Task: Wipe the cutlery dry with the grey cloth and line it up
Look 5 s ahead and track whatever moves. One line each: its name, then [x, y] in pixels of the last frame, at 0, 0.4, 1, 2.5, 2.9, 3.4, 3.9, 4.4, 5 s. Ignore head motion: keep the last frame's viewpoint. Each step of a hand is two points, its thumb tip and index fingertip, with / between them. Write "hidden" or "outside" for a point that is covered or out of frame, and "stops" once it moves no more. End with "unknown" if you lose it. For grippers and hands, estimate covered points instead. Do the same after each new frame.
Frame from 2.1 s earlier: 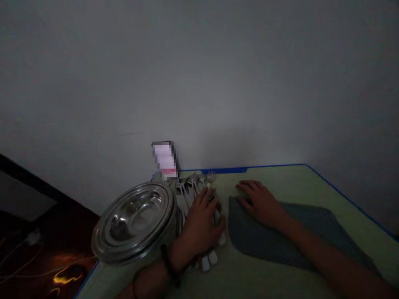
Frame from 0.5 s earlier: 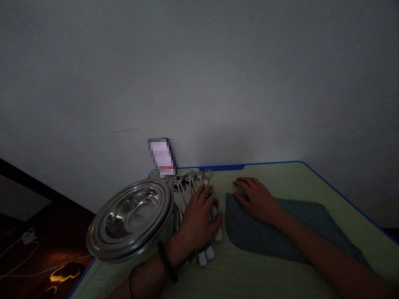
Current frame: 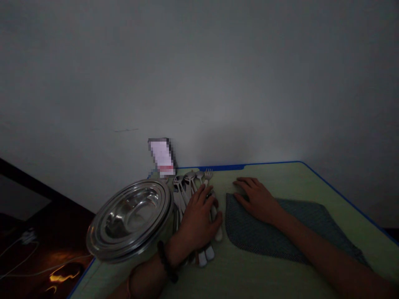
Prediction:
grey cloth: [287, 233] [287, 233] [287, 233] [287, 233] [287, 233] [301, 228] [277, 156] [237, 178] [244, 152]
white-handled fork: [214, 215] [214, 215] [214, 215] [214, 215] [215, 200] [216, 178] [220, 173] [213, 178] [188, 160]
left hand: [218, 214]/[219, 207] [219, 214]/[219, 207] [218, 215]/[219, 206] [219, 216]/[211, 199] unknown
right hand: [236, 194]/[233, 183] [236, 194]/[233, 183] [237, 194]/[233, 183] [236, 195]/[233, 183] [236, 195]/[233, 184] [268, 189]/[267, 188] [279, 117]/[278, 116] [238, 179]/[220, 177] [264, 136]/[258, 127]

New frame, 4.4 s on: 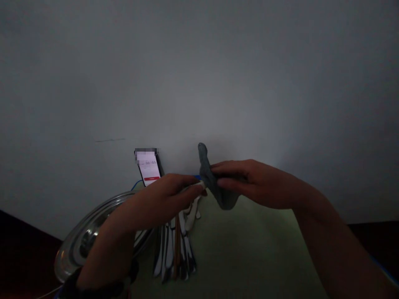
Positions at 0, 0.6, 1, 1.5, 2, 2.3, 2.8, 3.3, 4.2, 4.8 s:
grey cloth: [218, 184] [225, 162] [214, 181] [220, 183] [211, 180] [247, 175] [210, 172] [227, 201] [197, 164] [208, 178]
white-handled fork: [199, 186] [176, 170] [170, 162] [173, 164] [171, 163] [183, 169] [193, 177] hidden hidden hidden
left hand: [206, 187]/[206, 200] [191, 173]/[190, 182] [192, 164]/[189, 170] [196, 170]/[188, 176] [195, 181]/[182, 168] [196, 174]/[188, 182] [202, 182]/[199, 192] [209, 192]/[208, 209] [192, 166]/[184, 178] [197, 173]/[189, 188]
right hand: [219, 185]/[204, 184] [241, 149]/[236, 141] [231, 150]/[236, 138] [233, 156]/[224, 145] [230, 174]/[223, 162] [244, 150]/[245, 156] [218, 170]/[209, 164] [215, 183]/[213, 184] [206, 193]/[206, 151] [224, 169]/[225, 170]

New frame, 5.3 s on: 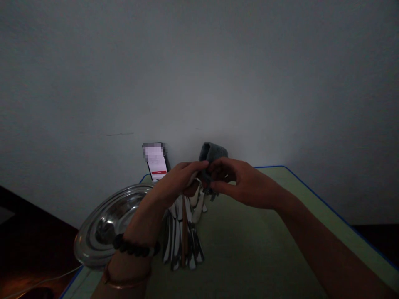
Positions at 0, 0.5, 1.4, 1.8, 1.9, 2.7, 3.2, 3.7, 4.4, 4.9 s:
grey cloth: [212, 161] [219, 200] [240, 187] [246, 195] [247, 195] [249, 211] [254, 196] [248, 195] [239, 190] [235, 197]
white-handled fork: [195, 176] [209, 169] [212, 181] [213, 186] [214, 186] [229, 209] [232, 211] [226, 204] [224, 199] [227, 205]
left hand: [209, 164]/[204, 182] [217, 173]/[214, 185] [218, 185]/[215, 199] [219, 188]/[216, 200] [220, 187]/[216, 200] [227, 214]/[225, 208] [226, 220]/[226, 220] [222, 212]/[222, 211] [223, 209]/[223, 207] [227, 217]/[230, 216]
right hand: [213, 186]/[208, 177] [218, 173]/[215, 159] [223, 178]/[215, 167] [220, 184]/[220, 185] [221, 181]/[220, 184] [236, 185]/[232, 189] [252, 177]/[242, 183] [251, 175]/[234, 186] [251, 175]/[241, 178] [232, 196]/[229, 187]

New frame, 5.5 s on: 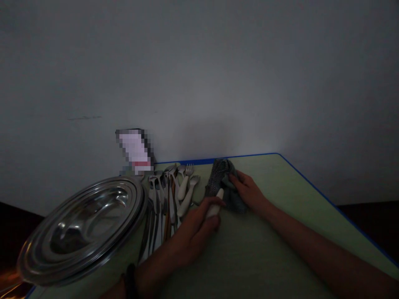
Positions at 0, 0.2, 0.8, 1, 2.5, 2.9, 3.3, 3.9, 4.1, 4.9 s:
white-handled fork: [219, 197] [222, 194] [222, 192] [223, 197] [223, 201] [222, 201] [221, 199] [220, 201] [220, 200] [226, 191]
left hand: [216, 216]/[222, 206] [217, 217]/[227, 209] [217, 214]/[226, 213] [221, 219]/[228, 220] [224, 234]/[231, 235] [223, 234]/[230, 235] [221, 231]/[229, 231] [219, 234]/[227, 237] [220, 229]/[229, 230] [224, 217]/[219, 231]
right hand: [228, 175]/[223, 178] [231, 170]/[226, 171] [233, 168]/[223, 177] [226, 179]/[224, 177] [223, 184]/[221, 182] [225, 179]/[222, 182] unknown

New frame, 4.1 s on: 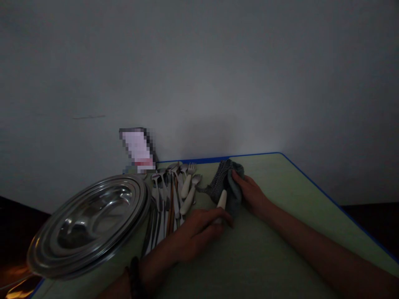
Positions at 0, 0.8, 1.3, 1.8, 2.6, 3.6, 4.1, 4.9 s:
white-handled fork: [223, 198] [228, 189] [223, 195] [225, 195] [220, 197] [221, 199] [216, 190] [223, 198]
left hand: [222, 226]/[232, 228] [227, 215]/[221, 228] [224, 208]/[222, 218] [223, 211]/[224, 225] [222, 207]/[214, 226] [222, 212]/[215, 231] [216, 203]/[217, 219] [223, 211]/[220, 227]
right hand: [232, 170]/[226, 176] [234, 168]/[229, 172] [228, 174]/[224, 175] [231, 171]/[227, 174] [226, 181]/[224, 178] [227, 174]/[225, 183] [237, 167]/[227, 170] [233, 169]/[225, 176]

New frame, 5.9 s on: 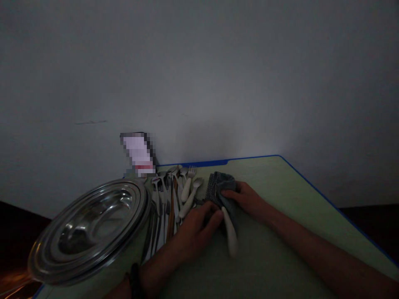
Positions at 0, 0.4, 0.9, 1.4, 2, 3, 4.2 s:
grey cloth: [222, 194] [226, 206] [226, 202] [228, 207] [231, 229] [262, 240] [244, 236]
white-handled fork: [227, 219] [230, 227] [220, 228] [225, 223] [220, 214] [237, 222] hidden
left hand: [222, 213]/[221, 223] [214, 203]/[212, 208] [209, 199]/[209, 206] [206, 200]/[205, 190] [208, 203]/[203, 196] [222, 206]/[223, 216] [218, 209]/[217, 220]
right hand: [221, 191]/[218, 191] [218, 200]/[215, 195] [222, 192]/[215, 189] [222, 188]/[215, 193] [218, 221]/[211, 210] [250, 233]/[249, 226] [221, 223]/[229, 225]

